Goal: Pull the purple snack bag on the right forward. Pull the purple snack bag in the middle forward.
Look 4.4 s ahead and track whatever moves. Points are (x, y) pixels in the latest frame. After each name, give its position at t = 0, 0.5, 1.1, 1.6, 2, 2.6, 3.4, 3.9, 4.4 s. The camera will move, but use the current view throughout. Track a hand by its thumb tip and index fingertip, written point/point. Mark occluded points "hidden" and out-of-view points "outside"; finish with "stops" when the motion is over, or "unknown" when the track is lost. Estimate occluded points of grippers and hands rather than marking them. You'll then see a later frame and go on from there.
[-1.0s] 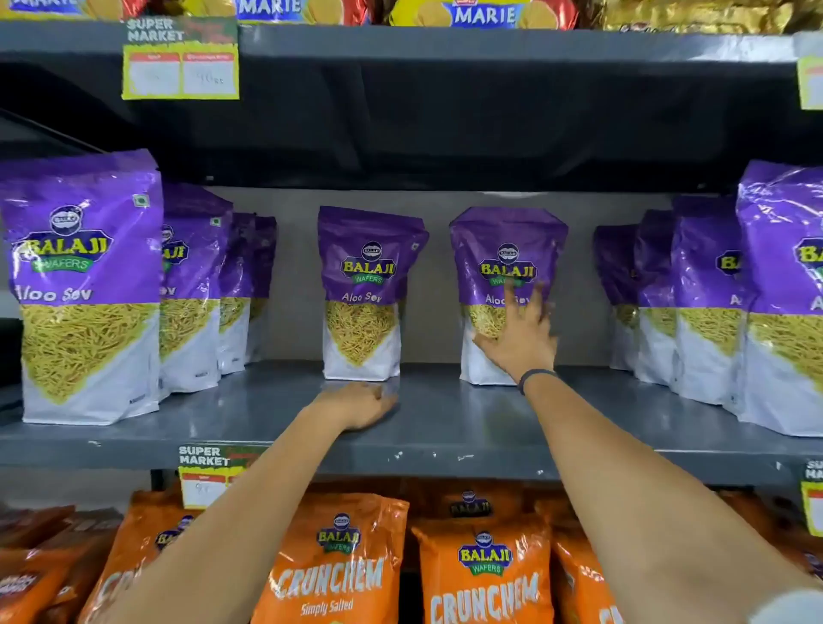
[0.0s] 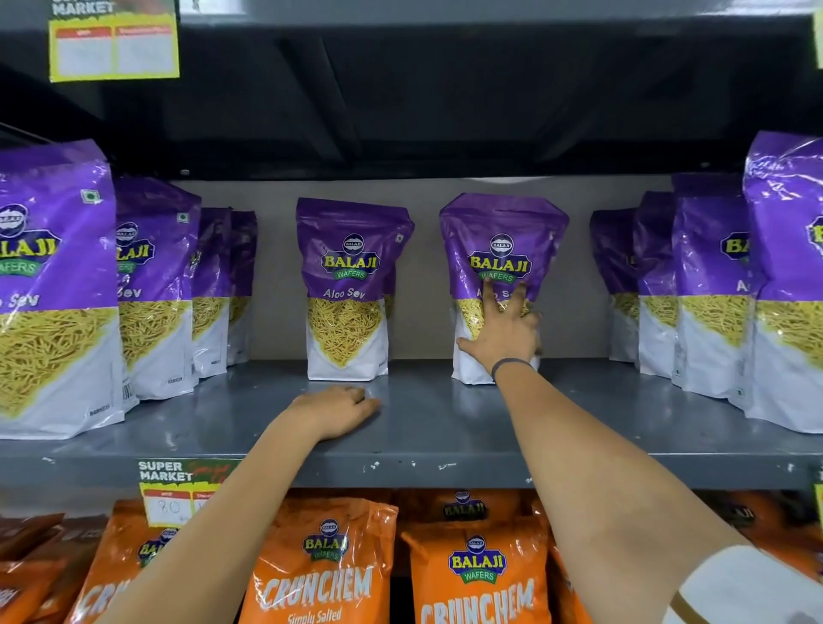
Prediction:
purple Balaji Aloo Sev bag: (500, 288) (506, 288) (524, 289) (542, 290) (548, 290) (547, 288) (534, 291) stops
left hand: (379, 396)/(368, 390) (376, 396)/(364, 396) (376, 397)/(364, 393) (376, 397)/(367, 389) (377, 397)/(368, 393) (376, 397)/(366, 392) (254, 390)/(244, 382) (266, 400)/(269, 398) (252, 393)/(258, 393)
right hand: (455, 341)/(489, 282) (464, 348)/(498, 281) (474, 358)/(514, 276) (482, 367)/(528, 277) (485, 370)/(533, 273) (483, 367)/(544, 280) (326, 308)/(360, 247) (303, 337)/(347, 270) (307, 338)/(334, 275)

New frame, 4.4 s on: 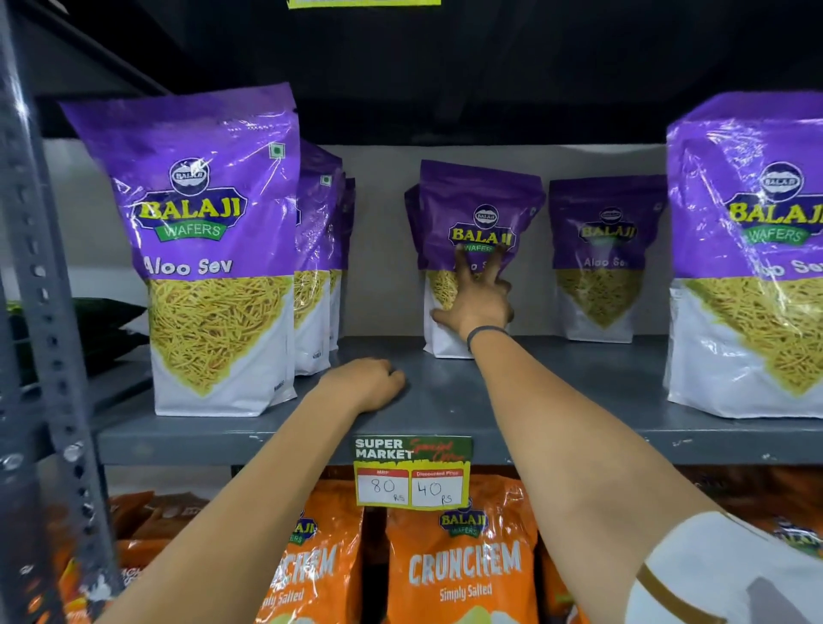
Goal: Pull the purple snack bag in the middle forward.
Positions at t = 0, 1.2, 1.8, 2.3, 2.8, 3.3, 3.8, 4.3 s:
purple Balaji Aloo Sev bag: (476, 260) (502, 258) (521, 260) (533, 259) (537, 259) (527, 261) (514, 263) (512, 262)
right hand: (433, 312)/(461, 245) (445, 329)/(485, 241) (455, 340)/(500, 235) (459, 345)/(508, 229) (451, 349)/(518, 233) (512, 374)/(512, 315) (493, 374)/(497, 314) (484, 369)/(491, 311)

